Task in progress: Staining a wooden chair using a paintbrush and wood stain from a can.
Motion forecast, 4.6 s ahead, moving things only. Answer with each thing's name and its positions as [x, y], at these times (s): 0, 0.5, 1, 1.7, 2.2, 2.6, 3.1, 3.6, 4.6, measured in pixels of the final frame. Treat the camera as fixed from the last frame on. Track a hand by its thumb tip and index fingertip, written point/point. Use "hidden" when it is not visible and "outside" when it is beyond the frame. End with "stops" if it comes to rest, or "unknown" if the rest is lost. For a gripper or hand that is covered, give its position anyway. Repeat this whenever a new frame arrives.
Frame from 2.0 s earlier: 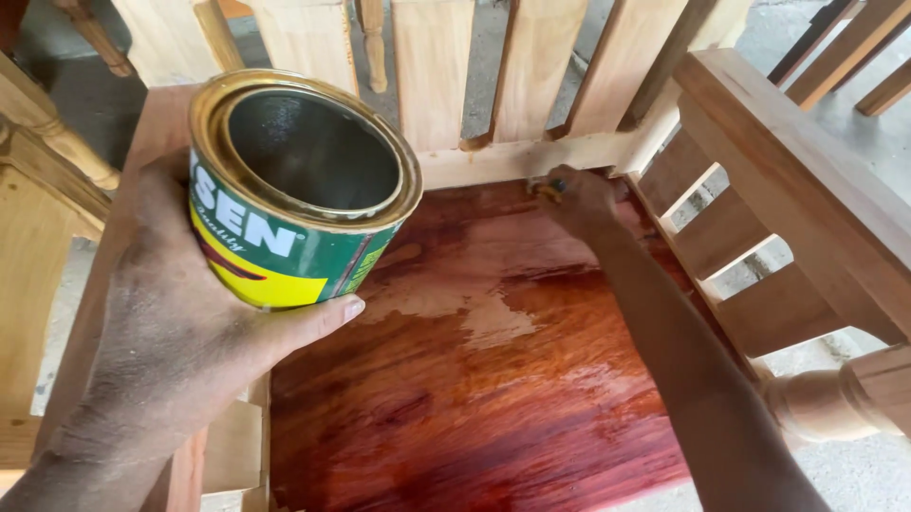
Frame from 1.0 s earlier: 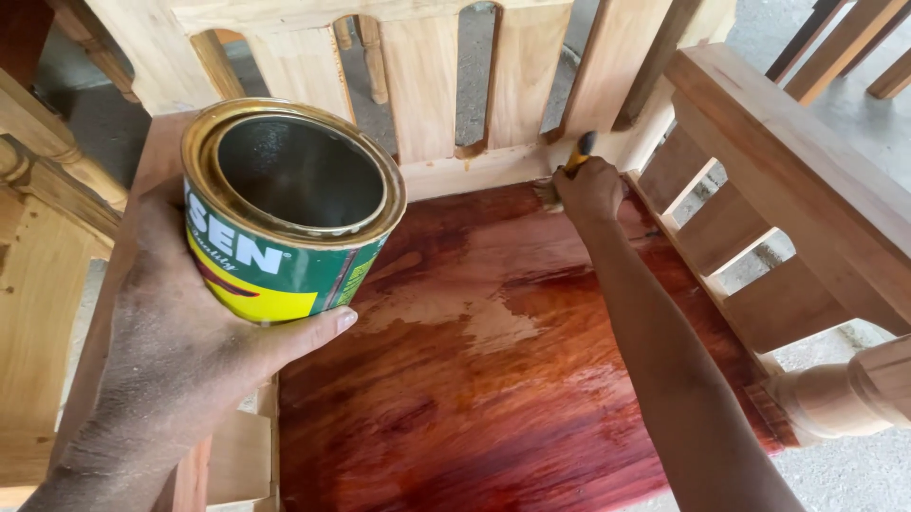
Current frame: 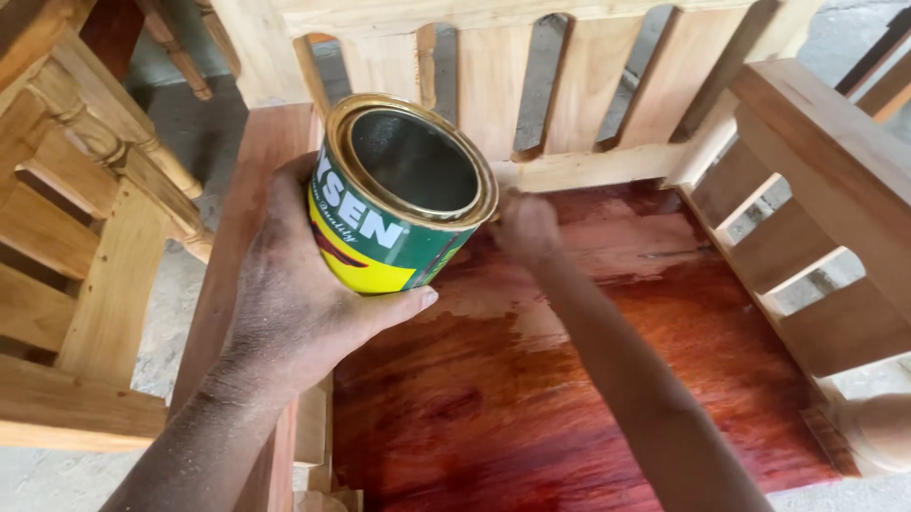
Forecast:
green and yellow stain can: [397, 196] [392, 194] [392, 191] [469, 244] [475, 276] [468, 273] [466, 267] [460, 261] [424, 224]
yellow-handled paintbrush: [498, 215] [503, 205] [675, 192] [771, 174] [575, 237] [523, 239] [559, 243] [660, 200] [532, 267]
left hand: [428, 302]/[330, 160] [426, 296]/[329, 163] [428, 294]/[337, 172] [455, 346]/[424, 191] [447, 374]/[435, 204] [446, 373]/[432, 203] [446, 355]/[425, 201] [435, 343]/[414, 196] [438, 325]/[364, 177]
right hand: [491, 219]/[497, 195] [485, 211]/[487, 199] [657, 195]/[672, 192] [708, 171]/[705, 159] [518, 277]/[522, 225] [496, 283]/[489, 208] [513, 314]/[510, 285] [615, 213]/[620, 194] [525, 273]/[544, 269]

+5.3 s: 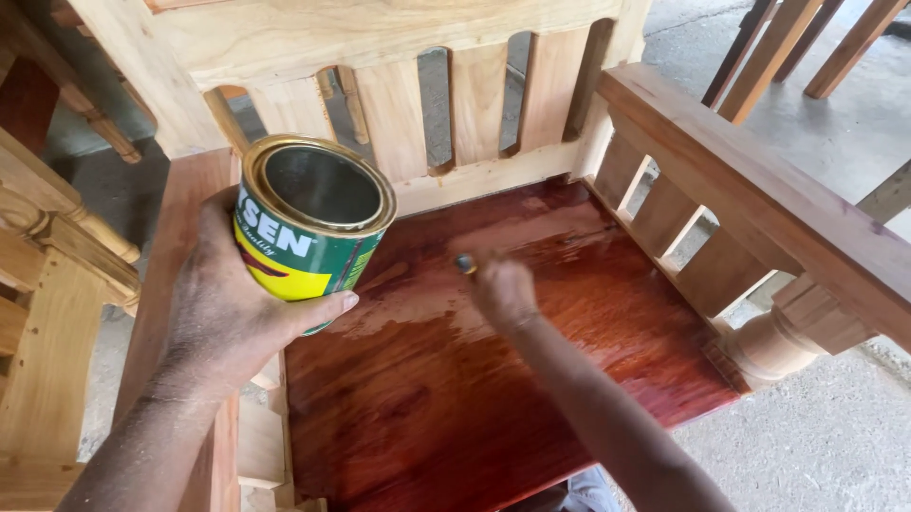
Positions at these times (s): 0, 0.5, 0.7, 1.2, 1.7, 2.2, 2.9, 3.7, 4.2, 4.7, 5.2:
yellow-handled paintbrush: [470, 266] [590, 231] [590, 226] [563, 237] [607, 213] [604, 202] [596, 207] [545, 222] [581, 190] [569, 184] [585, 187]
right hand: [475, 261]/[490, 257] [576, 234]/[590, 231] [574, 230]/[595, 229] [552, 240]/[560, 230] [592, 216]/[614, 210] [593, 210]/[620, 210] [582, 212]/[598, 205] [533, 224]/[540, 217] [571, 198]/[596, 191] [559, 197]/[579, 193] [568, 192]/[584, 189]

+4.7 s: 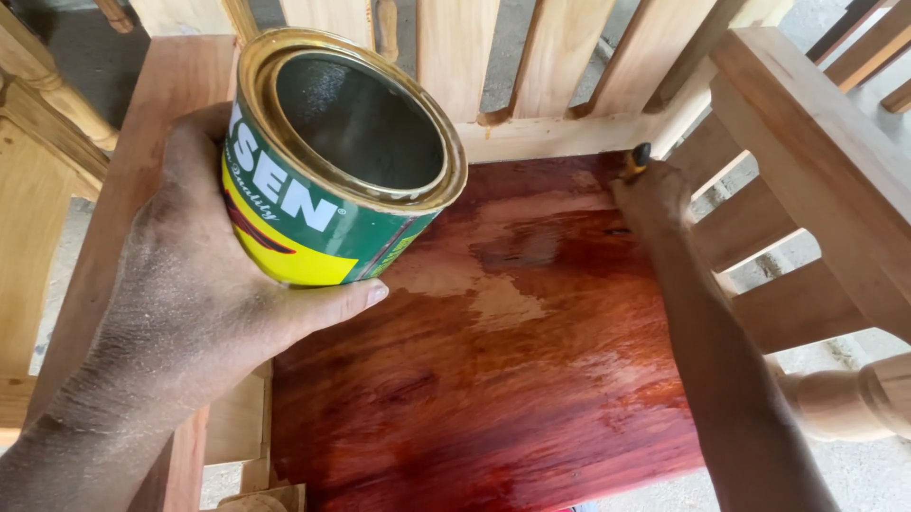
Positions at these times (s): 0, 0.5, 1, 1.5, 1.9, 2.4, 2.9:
yellow-handled paintbrush: [633, 166] [654, 175] [576, 166] [628, 160] [548, 169] [579, 171] [556, 192]
right hand: [617, 180]/[641, 179] [633, 176]/[652, 176] [575, 180]/[589, 173] [615, 165]/[632, 161] [545, 177]/[552, 164] [573, 186]/[587, 179] [540, 195]/[556, 188]

